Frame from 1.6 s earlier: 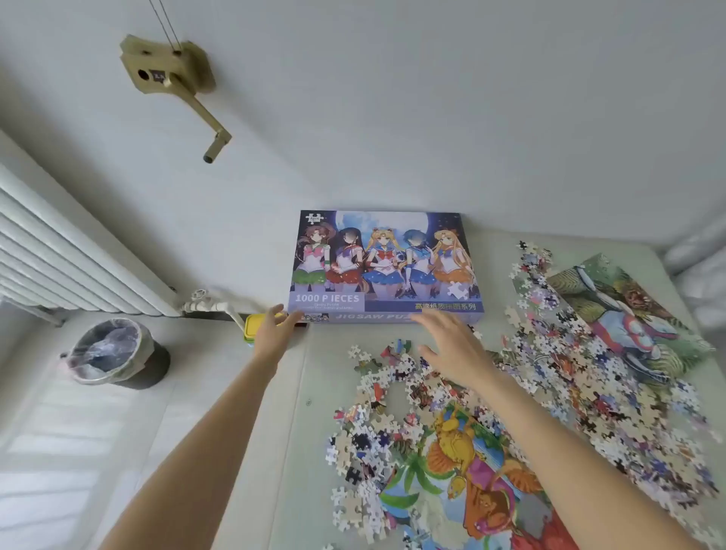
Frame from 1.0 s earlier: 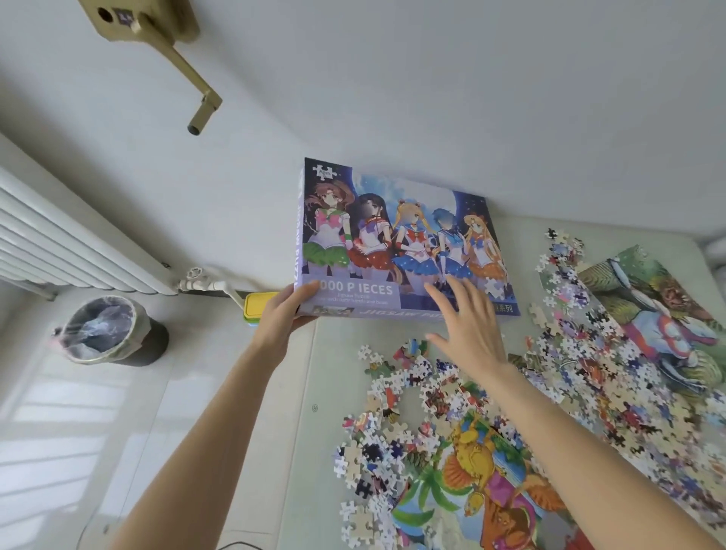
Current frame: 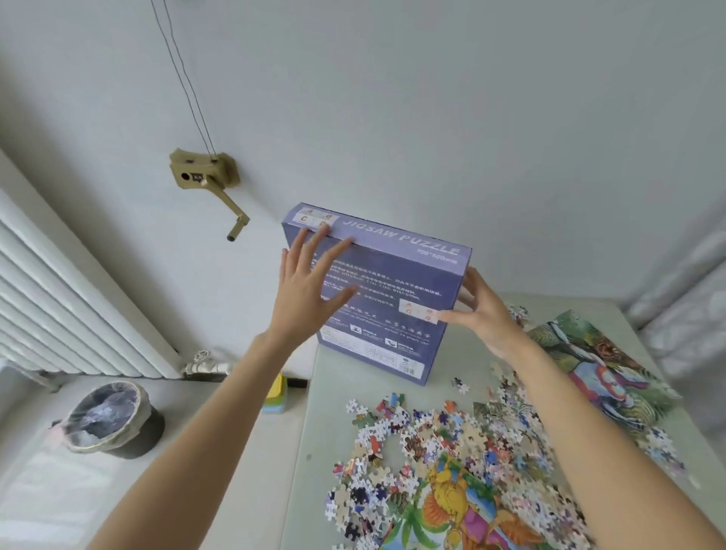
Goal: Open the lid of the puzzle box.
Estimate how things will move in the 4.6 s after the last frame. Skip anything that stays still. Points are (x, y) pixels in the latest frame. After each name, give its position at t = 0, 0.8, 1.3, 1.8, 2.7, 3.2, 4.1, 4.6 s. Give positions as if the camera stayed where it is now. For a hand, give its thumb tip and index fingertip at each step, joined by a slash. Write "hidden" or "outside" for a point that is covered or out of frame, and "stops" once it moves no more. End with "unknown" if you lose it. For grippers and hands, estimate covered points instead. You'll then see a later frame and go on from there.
purple jigsaw puzzle box: (378, 295) (387, 286) (387, 281) (388, 257) (373, 257) (410, 262) (410, 286) (408, 290)
left hand: (359, 283)/(349, 239) (363, 261)/(361, 233) (378, 253)/(364, 225) (375, 239)/(363, 222) (319, 188)/(299, 178) (318, 193)/(328, 181) (387, 219)/(376, 203) (392, 232)/(376, 203)
right hand: (432, 316)/(442, 270) (412, 244)/(397, 209) (437, 241)/(446, 190) (461, 174)/(460, 185) (473, 212)/(471, 201) (516, 213)/(503, 178) (504, 217)/(487, 203) (489, 212)/(483, 193)

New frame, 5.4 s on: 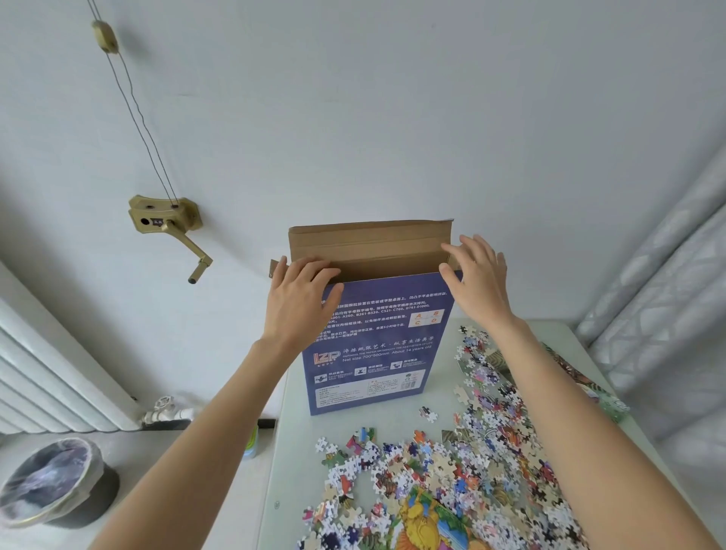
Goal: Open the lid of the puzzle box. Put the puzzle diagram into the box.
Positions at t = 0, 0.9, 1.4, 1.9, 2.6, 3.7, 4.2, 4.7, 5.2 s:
colorful dinosaur picture sheet: (433, 526) outside outside outside (484, 479) (491, 464) hidden hidden hidden
green Ultraman picture sheet: (579, 383) (579, 383) (579, 383) (579, 383) (569, 391) (520, 469) (513, 439) (471, 210) (407, 213)
left hand: (339, 281)/(333, 275) outside outside/(476, 517) (491, 524)/(480, 509) (460, 442)/(450, 439) (467, 478)/(459, 439) (448, 433)/(437, 408) (396, 220)/(377, 186) (336, 225)/(332, 229)
right hand: (445, 263)/(444, 246) outside outside (578, 477)/(569, 462) (567, 416)/(556, 415) (550, 465)/(562, 447) (553, 425)/(558, 410) (535, 208)/(545, 211) (462, 215)/(462, 212)

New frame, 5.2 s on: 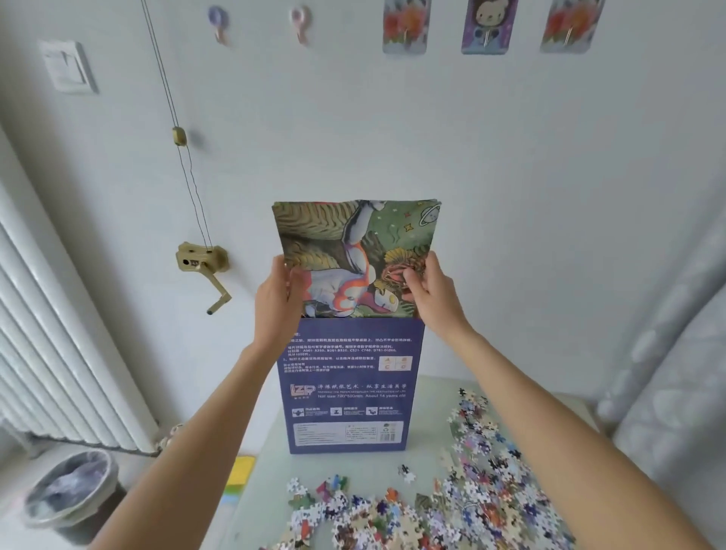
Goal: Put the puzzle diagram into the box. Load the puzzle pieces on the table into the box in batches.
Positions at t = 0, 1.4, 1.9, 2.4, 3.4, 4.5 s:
handful of puzzle pieces: hidden hidden hidden outside outside (370, 362)
left hand: (297, 268)/(295, 271) (343, 350)/(350, 349) outside outside/(380, 526) outside (355, 364)/(354, 364)
right hand: (405, 268)/(410, 266) (409, 352)/(404, 347) outside outside/(463, 522) outside/(400, 546) (390, 365)/(391, 353)

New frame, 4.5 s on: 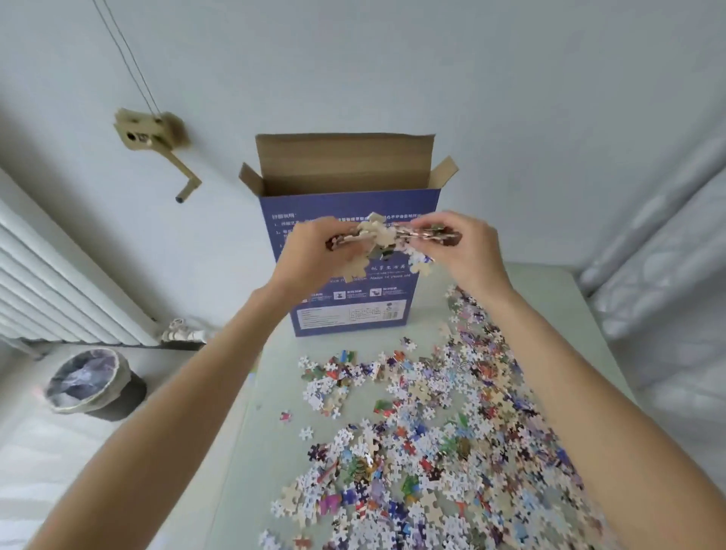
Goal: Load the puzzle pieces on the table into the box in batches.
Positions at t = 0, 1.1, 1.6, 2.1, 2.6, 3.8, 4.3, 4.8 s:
handful of puzzle pieces: (386, 239) (352, 178) (367, 175) hidden hidden hidden hidden hidden
handful of puzzle pieces: hidden hidden hidden hidden hidden (375, 402) (381, 424) (379, 427)
left hand: (370, 242)/(367, 243) (332, 160)/(338, 156) (350, 186)/(349, 179) (349, 153)/(328, 169) (328, 179)/(334, 175) (380, 407)/(370, 375) (375, 464)/(360, 393) (375, 448)/(366, 411)
right hand: (410, 241)/(410, 227) (372, 179)/(367, 176) (374, 174)/(358, 168) (370, 168)/(376, 175) (385, 195)/(376, 183) (384, 416)/(382, 390) (386, 449)/(393, 383) (383, 441)/(387, 411)

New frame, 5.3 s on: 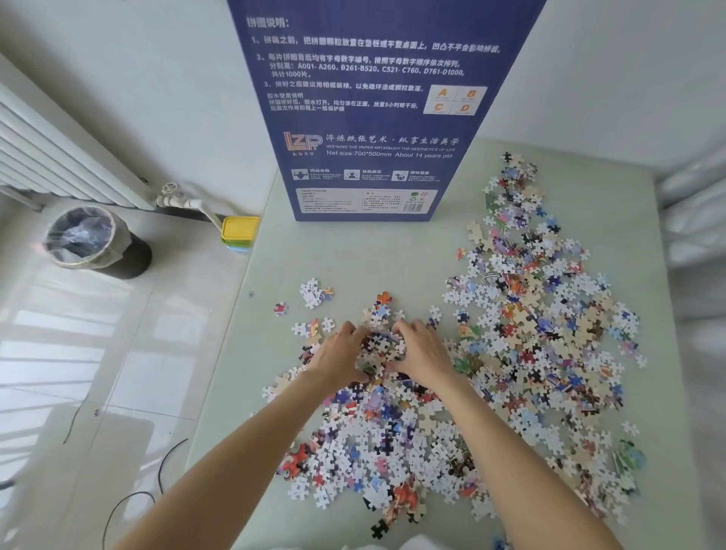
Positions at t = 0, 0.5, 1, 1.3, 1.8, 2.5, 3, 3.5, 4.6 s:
handful of puzzle pieces: (381, 347) (382, 337) (403, 296) (441, 74) outside outside hidden hidden hidden
left hand: (369, 374)/(370, 325) (354, 346)/(357, 322) (371, 307)/(376, 275) (379, 72)/(386, 2) outside outside (343, 62)/(359, 49) (312, 300)/(305, 268) (353, 384)/(341, 320)
right hand: (383, 363)/(392, 329) (402, 342)/(407, 320) (432, 298)/(439, 266) (486, 87)/(500, 32) outside outside outside (412, 278)/(410, 252) (374, 380)/(402, 318)

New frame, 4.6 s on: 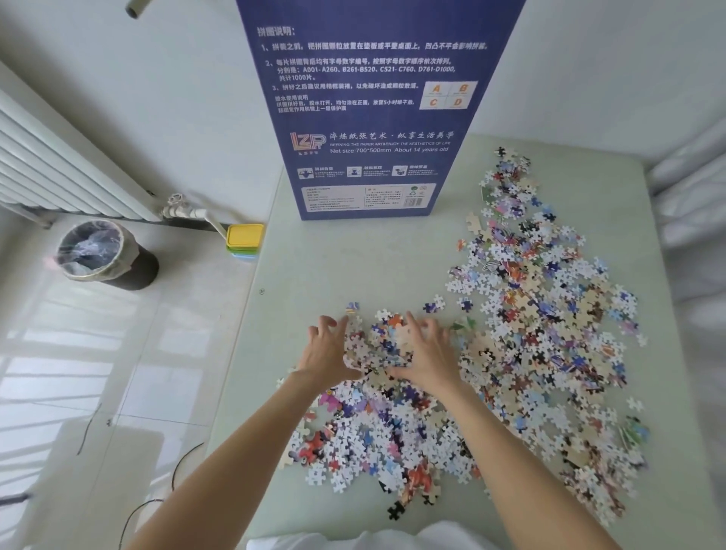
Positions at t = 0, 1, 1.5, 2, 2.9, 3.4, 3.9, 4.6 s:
handful of puzzle pieces: (377, 344) (377, 348) (391, 338) (412, 337) outside outside hidden hidden
left hand: (363, 372)/(349, 312) (376, 368)/(368, 330) (357, 355)/(351, 321) (354, 345)/(349, 344) outside outside outside (302, 426)/(278, 356)
right hand: (383, 367)/(408, 307) (375, 372)/(384, 331) (388, 347)/(402, 320) (407, 343)/(417, 320) outside outside outside (388, 427)/(411, 354)

